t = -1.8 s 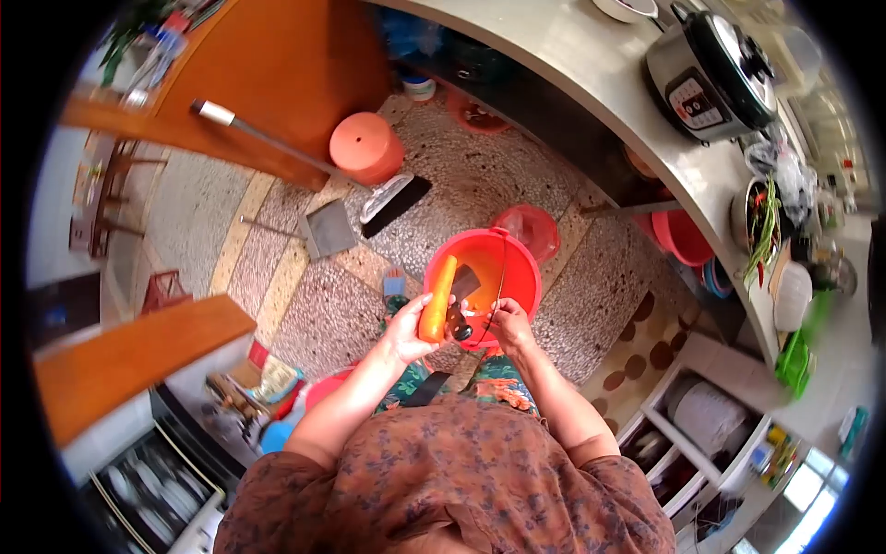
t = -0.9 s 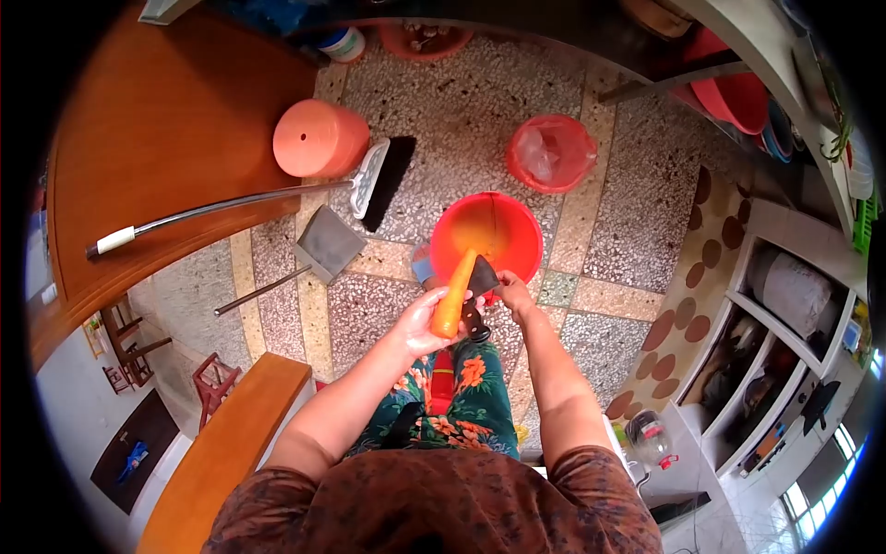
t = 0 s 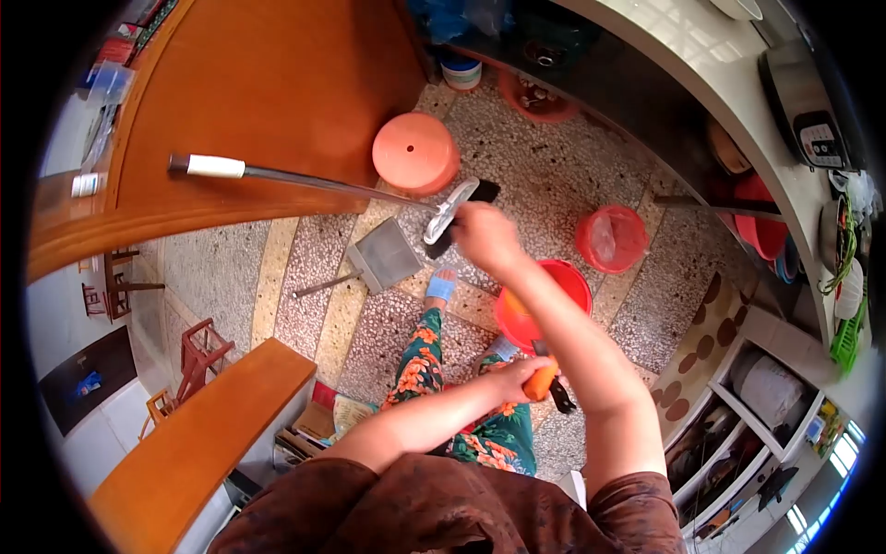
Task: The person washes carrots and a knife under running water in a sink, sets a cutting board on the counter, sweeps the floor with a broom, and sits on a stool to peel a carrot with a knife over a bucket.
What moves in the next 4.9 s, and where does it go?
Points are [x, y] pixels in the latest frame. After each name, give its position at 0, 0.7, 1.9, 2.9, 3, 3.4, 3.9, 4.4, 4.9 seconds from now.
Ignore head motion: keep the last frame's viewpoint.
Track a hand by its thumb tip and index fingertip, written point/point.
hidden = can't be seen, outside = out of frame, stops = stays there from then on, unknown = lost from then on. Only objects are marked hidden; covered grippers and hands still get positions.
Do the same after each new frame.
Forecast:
orange carrot: [540, 381] [526, 327] [547, 310] [528, 333] [526, 335] [518, 345] [522, 364] [551, 389] [576, 423]
black-handled cleaver: [556, 388] [516, 323] hidden hidden hidden [529, 347] [532, 373] [559, 398] [581, 433]
broom with metal handle: [332, 186] [324, 202] [358, 201] stops
round peach plastic stool: [415, 154] [415, 154] [415, 154] [423, 149] [427, 144] [510, 137] [672, 335] [614, 463] [576, 472]
left hand: [555, 386]/[562, 374] [508, 331]/[523, 341] [516, 332]/[526, 341] [505, 328]/[516, 337] [509, 332]/[519, 340] [517, 341]/[526, 356] [522, 358]/[526, 371] [555, 383]/[556, 396] [581, 417]/[579, 428]
right hand: [463, 229]/[461, 218] [298, 189]/[305, 181] [417, 183]/[417, 175] [413, 144]/[420, 145] [423, 139]/[433, 141] [547, 147]/[543, 143] [708, 417]/[711, 385] [624, 514]/[632, 500] [583, 522]/[584, 519]

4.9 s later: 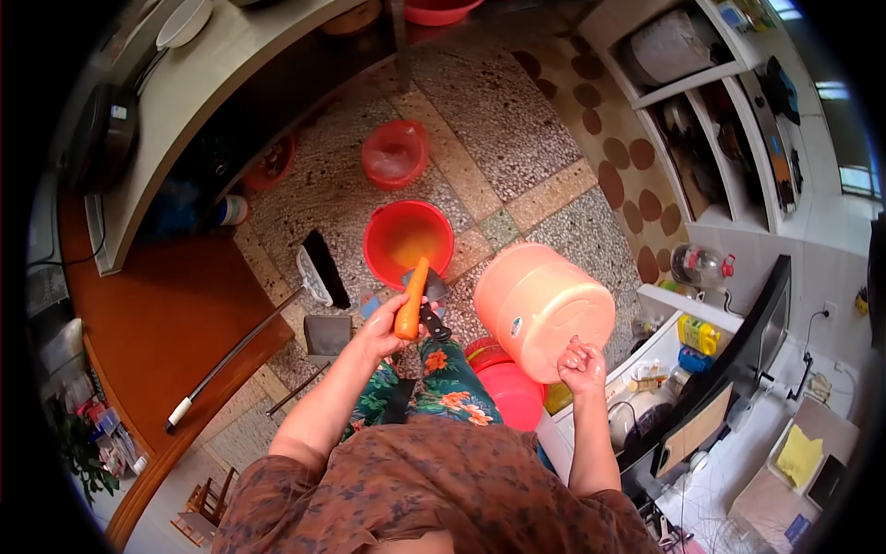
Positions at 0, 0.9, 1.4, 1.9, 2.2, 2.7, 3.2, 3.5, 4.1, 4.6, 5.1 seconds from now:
orange carrot: [413, 301] [478, 290] [518, 266] [496, 208] [474, 219] [473, 217] [491, 152] [502, 149] [503, 214] [491, 227] [497, 236]
black-handled cleaver: [431, 301] [495, 298] [530, 281] [502, 226] [481, 237] [480, 238] [496, 170] [504, 165] [501, 229] [487, 240] [494, 248]
round peach plastic stool: [544, 312] [557, 355] [546, 358] [490, 332] [460, 328] [457, 332] [443, 271] [405, 244] [372, 243] [366, 240] [358, 240]
left hand: [407, 294]/[424, 300] [476, 282]/[490, 294] [519, 257]/[528, 275] [501, 200]/[502, 219] [479, 208]/[482, 228] [478, 210]/[480, 231] [494, 145]/[495, 164] [504, 143]/[505, 160] [507, 209]/[501, 224] [494, 221]/[487, 234] [500, 231]/[492, 243]
right hand: [583, 344]/[582, 341] [576, 387]/[578, 387] [558, 390]/[561, 397] [497, 377]/[498, 382] [465, 368]/[467, 372] [458, 366]/[465, 367] [435, 307]/[444, 302] [397, 271]/[400, 264] [362, 246]/[366, 243] [350, 239]/[355, 239] [336, 239]/[333, 239]

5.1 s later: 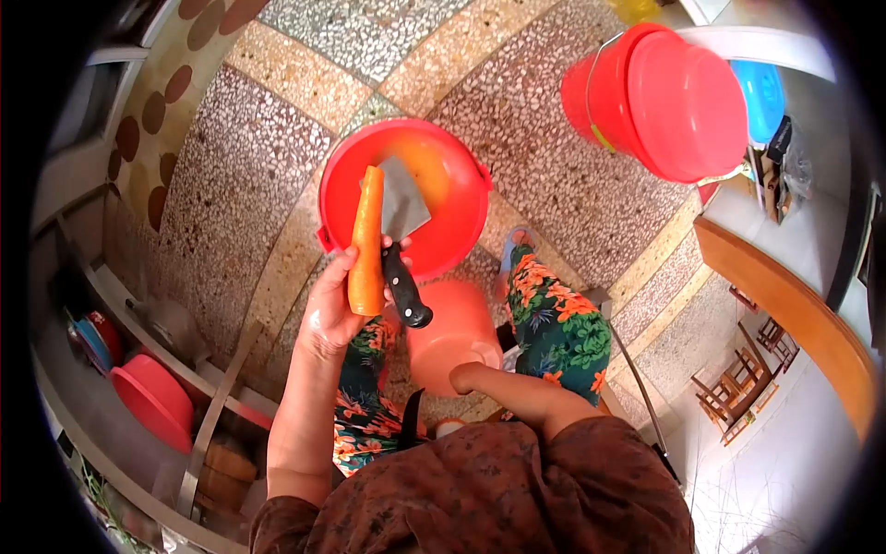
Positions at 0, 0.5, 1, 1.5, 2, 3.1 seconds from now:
orange carrot: [367, 242] [371, 228] [372, 274] [360, 288] [366, 300] [373, 303]
black-handled cleaver: [399, 235] [398, 220] [397, 265] [385, 277] [388, 294] [410, 303]
round peach plastic stool: [453, 337] [446, 317] stops
left hand: [351, 246]/[388, 240] [358, 231]/[389, 226] [359, 274]/[389, 266] [342, 287]/[377, 280] [349, 301]/[383, 288] [362, 301]/[393, 291]
right hand: [458, 386]/[459, 387] [455, 306]/[455, 307] [604, 333]/[593, 326] [649, 338]/[641, 336] [628, 328]/[622, 325] [499, 361]/[486, 354]

